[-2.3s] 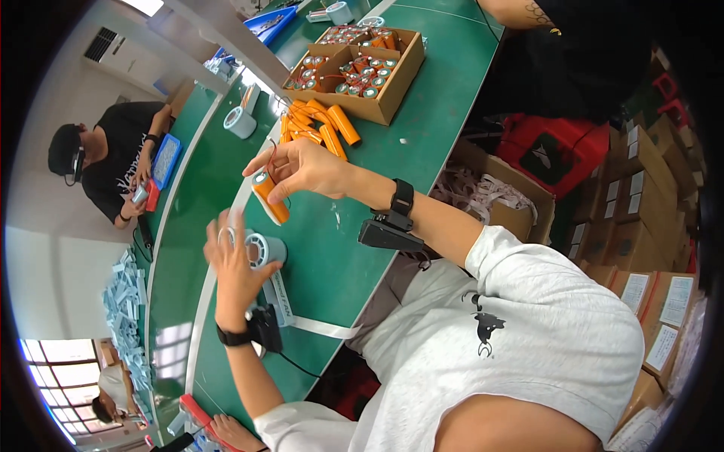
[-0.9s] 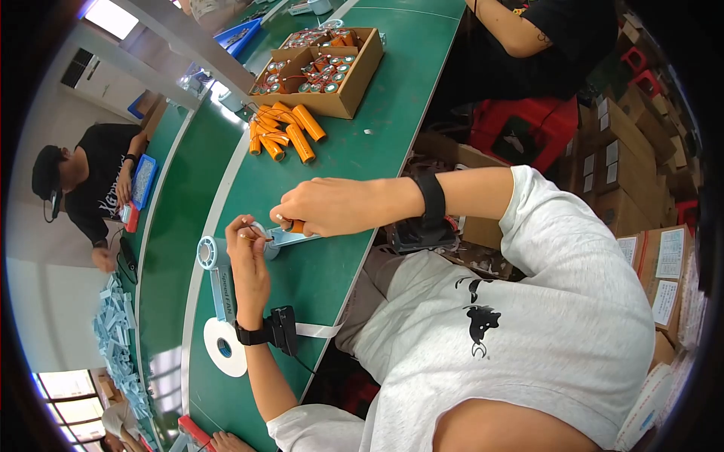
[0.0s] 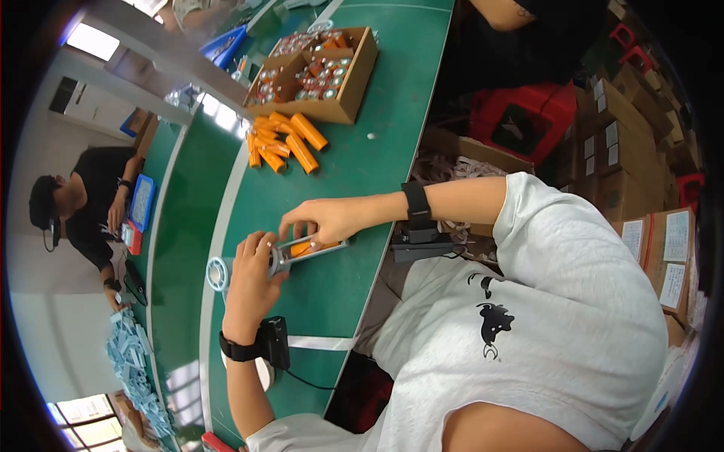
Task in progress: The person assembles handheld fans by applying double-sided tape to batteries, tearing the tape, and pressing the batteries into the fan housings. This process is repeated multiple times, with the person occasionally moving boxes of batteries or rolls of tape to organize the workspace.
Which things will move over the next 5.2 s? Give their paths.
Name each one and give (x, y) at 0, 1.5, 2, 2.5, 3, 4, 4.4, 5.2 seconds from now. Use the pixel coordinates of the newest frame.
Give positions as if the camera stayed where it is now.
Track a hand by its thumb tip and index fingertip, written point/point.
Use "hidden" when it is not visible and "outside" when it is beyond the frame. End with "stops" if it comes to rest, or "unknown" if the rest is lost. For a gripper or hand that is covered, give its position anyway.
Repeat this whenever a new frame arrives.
white double-sided tape roll: (256, 368) (261, 388) (289, 422) (202, 359) (215, 311) (290, 233) stops
orange battery: (303, 247) (183, 228) (183, 228) (183, 228) (183, 228) hidden hidden hidden
light blue fan housing: (294, 253) (188, 222) (188, 222) (188, 222) (188, 222) (188, 222) (188, 222) hidden
orange battery: hidden (232, 329) (226, 310) (285, 348) (226, 265) (279, 141) (274, 256) (286, 294)
light blue fan housing: (221, 276) (221, 276) (221, 276) (221, 276) hidden hidden (272, 283) (279, 284)
left hand: (277, 273)/(272, 233) (299, 377)/(268, 381) (334, 423)/(297, 416) (243, 335)/(207, 343) (267, 303)/(210, 306) (253, 258)/(237, 232) (262, 299)/(249, 264) (252, 287)/(249, 284)
right hand: (307, 247)/(292, 240) (240, 336)/(243, 319) (235, 307)/(233, 294) (290, 352)/(288, 338) (228, 259)/(224, 247) (277, 119)/(240, 120) (290, 254)/(267, 241) (282, 288)/(264, 286)

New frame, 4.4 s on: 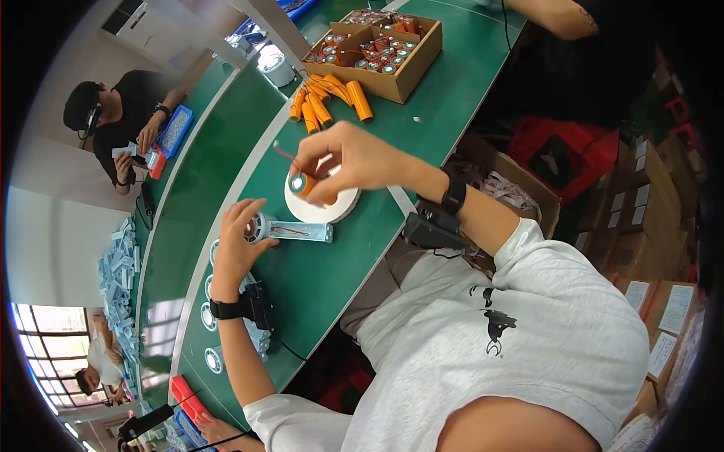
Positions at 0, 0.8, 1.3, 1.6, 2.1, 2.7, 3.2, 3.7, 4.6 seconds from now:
white double-sided tape roll: (322, 194) (322, 194) (322, 194) (322, 194) (322, 194) (322, 194) (322, 194) (322, 194) (309, 188)
orange battery: (305, 184) (304, 228) (316, 228) (323, 228) (306, 223) (324, 234) (318, 228) (234, 190) (274, 80)
light blue fan housing: (283, 231) (285, 240) (276, 240) (277, 238) (272, 244) (272, 246) (289, 235) (215, 191) (266, 89)
left hand: (269, 242)/(267, 205) (263, 228)/(261, 224) (264, 228)/(261, 207) (263, 227)/(262, 204) (275, 230)/(273, 211) (276, 233)/(275, 216) (277, 241)/(274, 212) (199, 219)/(193, 178) (338, 222)/(305, 195)
right hand: (314, 199)/(295, 180) (293, 235)/(275, 228) (297, 235)/(281, 233) (288, 237)/(279, 232) (300, 234)/(302, 223) (296, 243)/(290, 233) (324, 235)/(299, 231) (310, 147)/(287, 127) (363, 191)/(372, 184)

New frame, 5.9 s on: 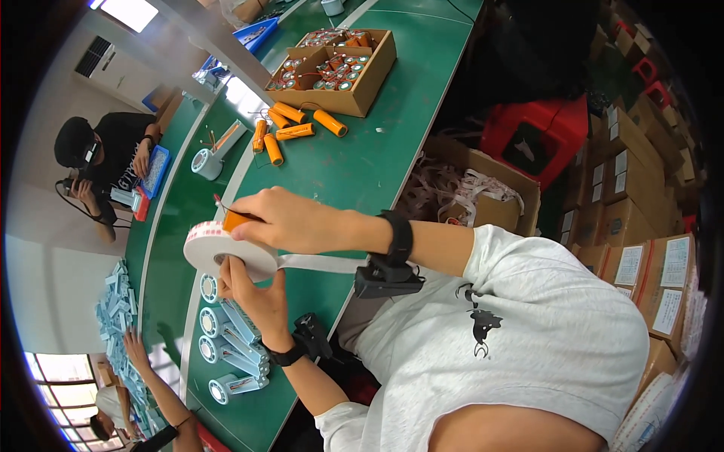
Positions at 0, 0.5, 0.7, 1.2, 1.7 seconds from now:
white double-sided tape roll: (230, 252) (252, 212) (292, 207) (294, 192) (294, 192)
orange battery: (239, 220) (274, 158) (327, 57) (318, 153) (283, 231)
light blue fan housing: (224, 302) (224, 302) (224, 302) (245, 287) (267, 273)
left hand: (274, 268)/(231, 249) (300, 234)/(263, 214) (325, 234)/(299, 209) (227, 262)/(204, 237) (258, 279)/(236, 271)
right hand: (233, 225)/(236, 221) (264, 139)/(260, 141) (332, 35)/(321, 36) (306, 134)/(292, 128) (293, 244)/(264, 226)

